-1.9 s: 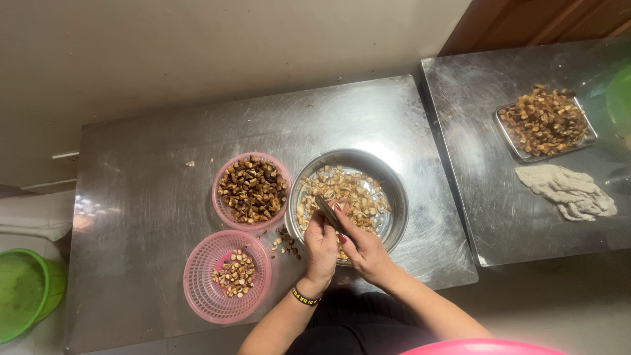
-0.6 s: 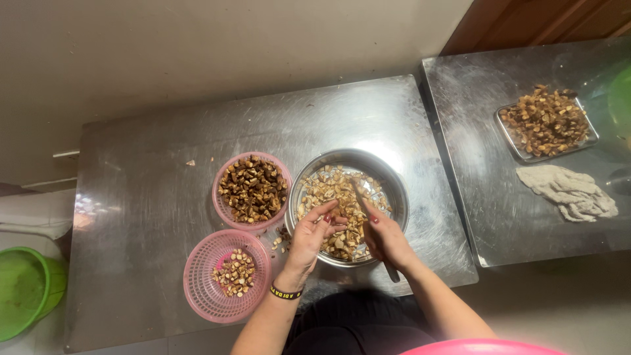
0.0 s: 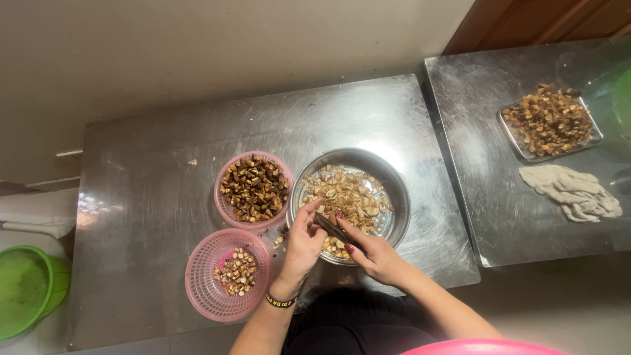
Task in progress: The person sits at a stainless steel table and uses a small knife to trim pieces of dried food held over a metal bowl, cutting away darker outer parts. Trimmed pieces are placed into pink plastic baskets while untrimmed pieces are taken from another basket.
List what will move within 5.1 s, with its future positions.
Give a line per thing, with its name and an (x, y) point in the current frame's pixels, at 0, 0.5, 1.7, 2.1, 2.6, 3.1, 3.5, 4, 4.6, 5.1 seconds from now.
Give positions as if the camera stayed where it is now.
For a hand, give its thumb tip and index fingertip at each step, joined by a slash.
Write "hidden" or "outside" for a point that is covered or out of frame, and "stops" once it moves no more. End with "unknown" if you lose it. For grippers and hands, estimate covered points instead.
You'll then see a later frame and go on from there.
small knife: (350, 241) (369, 233) (349, 235) (346, 232) (348, 235) (349, 232) (370, 228) (347, 234) (360, 247) (353, 231)
dried brown food piece: (321, 223) (326, 218) (320, 218) (325, 220) (323, 220) (325, 219) (335, 216) (320, 218) (334, 223) (326, 216)
left hand: (326, 229)/(321, 200) (324, 222)/(315, 193) (323, 221)/(316, 190) (331, 226)/(323, 191) (325, 223)/(320, 192) (331, 224)/(321, 190) (329, 224)/(318, 189) (326, 221)/(314, 189) (333, 227)/(323, 190) (329, 221)/(313, 189)
right hand: (349, 249)/(340, 217) (362, 224)/(355, 198) (350, 244)/(341, 215) (349, 240)/(339, 220) (352, 246)/(341, 217) (350, 239)/(341, 218) (369, 216)/(352, 204) (350, 245)/(341, 215) (352, 234)/(338, 220) (356, 241)/(345, 212)

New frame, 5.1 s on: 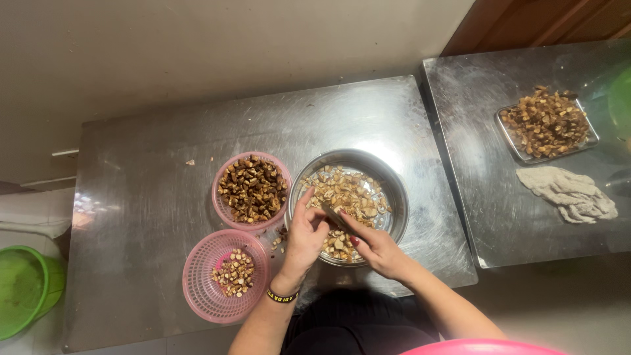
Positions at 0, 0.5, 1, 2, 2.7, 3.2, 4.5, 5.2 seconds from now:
small knife: (351, 232) (348, 232) (349, 232) (366, 235) (383, 224) (379, 228) (334, 221) (342, 229)
dried brown food piece: hidden hidden hidden hidden hidden (258, 181) (311, 205) (324, 218)
left hand: (327, 222)/(311, 189) (332, 224)/(315, 190) (333, 221)/(336, 214) (330, 216)/(335, 208) (258, 183)/(263, 175) (265, 190)/(261, 178) (314, 210)/(320, 200) (326, 222)/(327, 213)
right hand: (354, 242)/(344, 212) (349, 241)/(343, 218) (353, 240)/(345, 219) (361, 231)/(353, 206) (382, 212)/(371, 203) (376, 218)/(368, 200) (334, 231)/(330, 201) (343, 236)/(335, 211)

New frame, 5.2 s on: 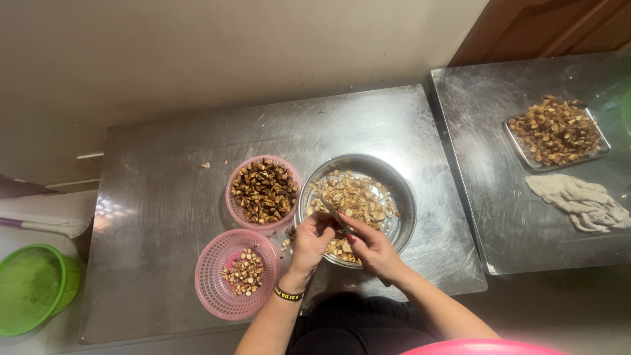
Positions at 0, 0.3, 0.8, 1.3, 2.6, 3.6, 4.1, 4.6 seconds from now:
small knife: (350, 233) (373, 237) (350, 234) (368, 241) (352, 230) (376, 227) (366, 240) (355, 230)
dried brown food piece: (332, 222) (335, 216) (330, 223) (341, 214) (334, 218) (340, 212) (342, 214) (337, 217)
right hand: (351, 239)/(343, 214) (366, 223)/(358, 201) (348, 243)/(347, 215) (363, 225)/(352, 209) (354, 241)/(350, 211) (375, 217)/(361, 204) (363, 229)/(351, 208) (356, 241)/(352, 210)

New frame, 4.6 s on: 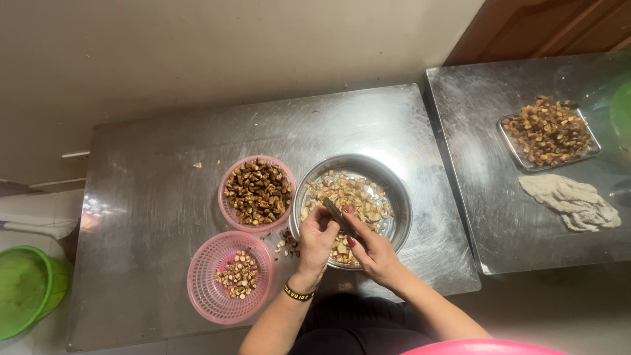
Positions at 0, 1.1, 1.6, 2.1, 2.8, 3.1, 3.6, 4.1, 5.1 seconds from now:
small knife: (350, 231) (362, 242) (349, 231) (357, 242) (350, 230) (350, 227) (369, 228) (374, 230) (350, 240)
dried brown food piece: (332, 218) (336, 215) (329, 215) (338, 213) (329, 213) (333, 214) (344, 206) (342, 208) hidden
left hand: (339, 219)/(338, 213) (338, 218)/(341, 210) (332, 214)/(337, 208) (337, 217)/(341, 209) (332, 213)/(340, 208) (339, 212)/(347, 207) (343, 210)/(347, 203) (343, 208)/(345, 201) (312, 209)/(315, 198)
right hand: (351, 242)/(348, 211) (354, 228)/(343, 212) (350, 240)/(344, 211) (353, 231)/(343, 213) (350, 237)/(343, 209) (350, 234)/(346, 209) (369, 219)/(354, 206) (373, 221)/(362, 200) (347, 233)/(338, 209)

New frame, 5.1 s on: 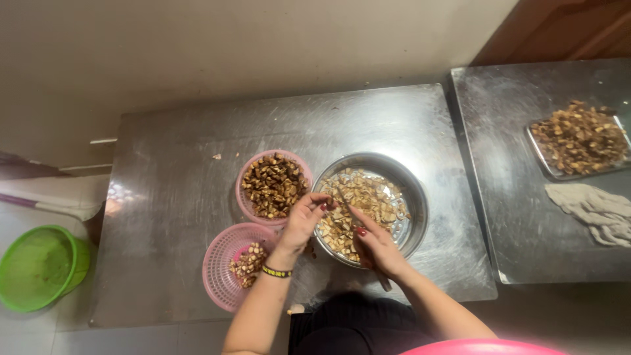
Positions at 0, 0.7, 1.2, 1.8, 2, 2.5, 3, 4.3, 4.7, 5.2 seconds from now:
small knife: (363, 240) (356, 231) (363, 229) (357, 224) (376, 234) (356, 225) (371, 237) (358, 227) (385, 237) (358, 224)
dried brown food piece: (328, 203) (335, 214) (340, 209) (338, 212) (342, 208) (339, 213) (342, 209) (340, 214) (348, 209) (342, 216)
left hand: (327, 206)/(330, 195) (340, 219)/(344, 210) (340, 213)/(344, 199) (340, 215)/(347, 206) (334, 212)/(344, 203) (343, 216)/(350, 205) (340, 213)/(349, 203) (345, 216)/(354, 208) stops
right hand: (361, 232)/(353, 208) (352, 241)/(354, 207) (361, 237)/(359, 204) (359, 233)/(356, 210) (372, 221)/(367, 197) (359, 235)/(356, 214) (366, 230)/(358, 206) (360, 237)/(358, 212) (382, 220)/(373, 200) (360, 235)/(359, 211)

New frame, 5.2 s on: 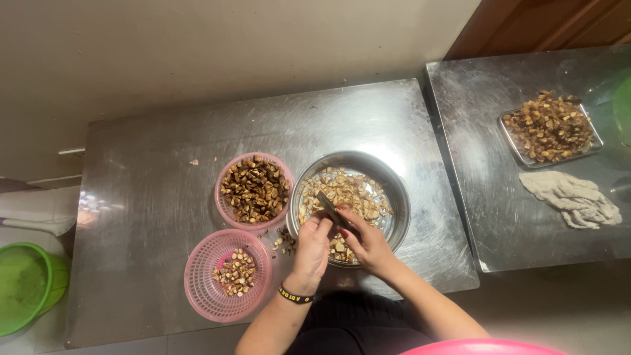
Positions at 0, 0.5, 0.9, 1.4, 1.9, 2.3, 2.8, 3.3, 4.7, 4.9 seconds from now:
small knife: (342, 223) (345, 229) (370, 231) (343, 223) (346, 227) (368, 234) (382, 238) (379, 224) (360, 233) (350, 227)
dried brown food piece: (326, 215) (322, 215) (333, 208) (325, 215) (324, 215) (334, 210) (344, 207) hidden hidden hidden
dried brown food piece: hidden hidden hidden hidden hidden hidden hidden (270, 186) (330, 209) (325, 210)
left hand: (330, 216)/(336, 208) (327, 215)/(335, 206) (327, 213)/(333, 207) (332, 215)/(339, 208) (330, 216)/(337, 210) (329, 215)/(335, 209) (342, 211)/(343, 206) (271, 186)/(270, 177) (326, 216)/(329, 204) (326, 215)/(329, 203)
right hand: (344, 234)/(342, 209) (345, 240)/(340, 210) (367, 213)/(357, 196) (345, 233)/(344, 211) (347, 239)/(343, 210) (361, 219)/(354, 200) (375, 220)/(368, 202) (377, 207)/(364, 231) (357, 220)/(348, 199) (349, 234)/(346, 203)

